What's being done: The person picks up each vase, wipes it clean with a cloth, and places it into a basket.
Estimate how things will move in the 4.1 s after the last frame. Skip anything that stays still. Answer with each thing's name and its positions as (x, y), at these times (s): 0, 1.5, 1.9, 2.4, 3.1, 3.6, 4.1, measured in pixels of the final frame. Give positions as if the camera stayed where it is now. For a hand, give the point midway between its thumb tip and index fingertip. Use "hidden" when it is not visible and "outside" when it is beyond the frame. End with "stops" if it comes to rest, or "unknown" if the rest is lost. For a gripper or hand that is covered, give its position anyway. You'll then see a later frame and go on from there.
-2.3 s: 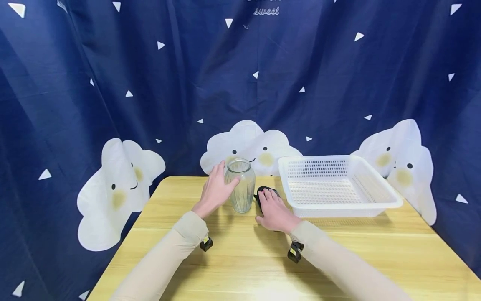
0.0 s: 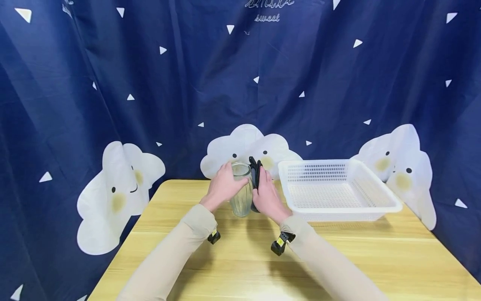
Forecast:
clear ribbed glass vase: (240, 191) (241, 196) (241, 198) stops
dark gray cloth with pink stripe: (256, 182) (257, 185) (257, 198) (258, 189) (259, 204) (258, 198) (260, 185)
left hand: (238, 168) (246, 170) (247, 170) (246, 173) (246, 173) (245, 173) (249, 174)
right hand: (257, 176) (256, 178) (254, 190) (257, 181) (255, 192) (254, 192) (258, 180)

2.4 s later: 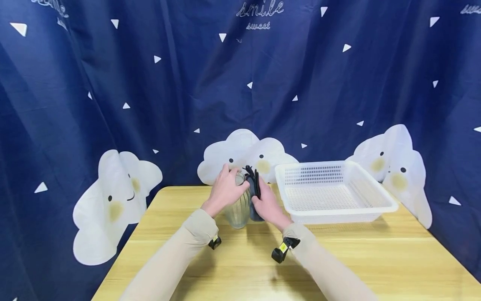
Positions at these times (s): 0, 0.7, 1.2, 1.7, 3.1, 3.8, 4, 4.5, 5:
dark gray cloth with pink stripe: (254, 192) (256, 208) (254, 202) (256, 188) (256, 221) (254, 219) (256, 220) (253, 194) (255, 222)
right hand: (253, 184) (251, 196) (251, 196) (254, 183) (252, 206) (249, 207) (250, 206) (253, 187) (250, 209)

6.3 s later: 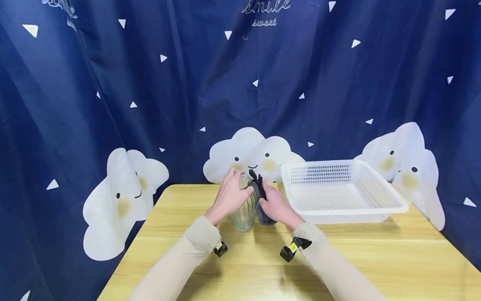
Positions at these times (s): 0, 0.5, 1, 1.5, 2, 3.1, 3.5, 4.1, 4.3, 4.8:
dark gray cloth with pink stripe: (260, 199) (260, 220) (261, 198) (260, 217) (261, 204) (261, 203) (260, 207) (260, 208) (262, 195) (261, 222)
right hand: (260, 188) (257, 206) (259, 188) (257, 202) (258, 192) (260, 192) (258, 197) (259, 196) (262, 189) (258, 205)

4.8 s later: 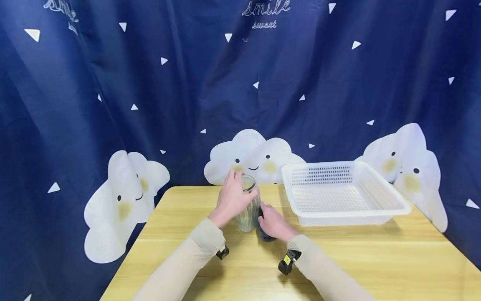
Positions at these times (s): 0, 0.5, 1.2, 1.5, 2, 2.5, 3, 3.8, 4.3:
dark gray cloth with pink stripe: (262, 224) (263, 203) (264, 226) (266, 215) (265, 221) (267, 207) (265, 218) (266, 202) (265, 225)
right hand: (259, 207) (262, 193) (261, 211) (263, 202) (262, 207) (265, 197) (262, 205) (266, 193) (262, 210)

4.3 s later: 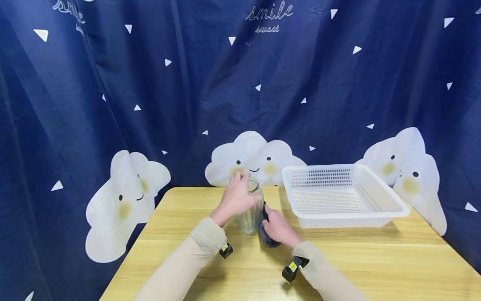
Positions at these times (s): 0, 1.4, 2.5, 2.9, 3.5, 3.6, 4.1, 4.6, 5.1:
dark gray cloth with pink stripe: (266, 226) (268, 206) (268, 213) (266, 215) (268, 215) (268, 210) (266, 212) (266, 224) (267, 205)
right hand: (263, 211) (267, 198) (266, 200) (264, 202) (265, 202) (266, 198) (264, 202) (263, 210) (267, 196)

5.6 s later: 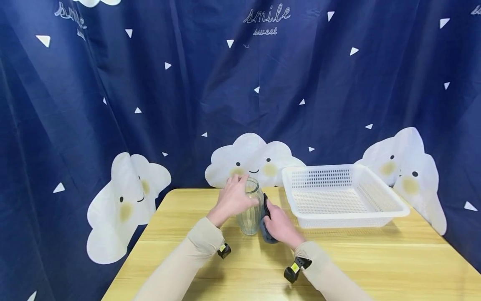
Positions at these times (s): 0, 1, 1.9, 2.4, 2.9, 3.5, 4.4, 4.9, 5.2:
dark gray cloth with pink stripe: (266, 220) (265, 204) (266, 225) (265, 205) (265, 228) (266, 206) (265, 225) (266, 205) (266, 217)
right hand: (264, 208) (265, 194) (262, 211) (265, 195) (261, 213) (266, 196) (262, 209) (267, 196) (264, 204)

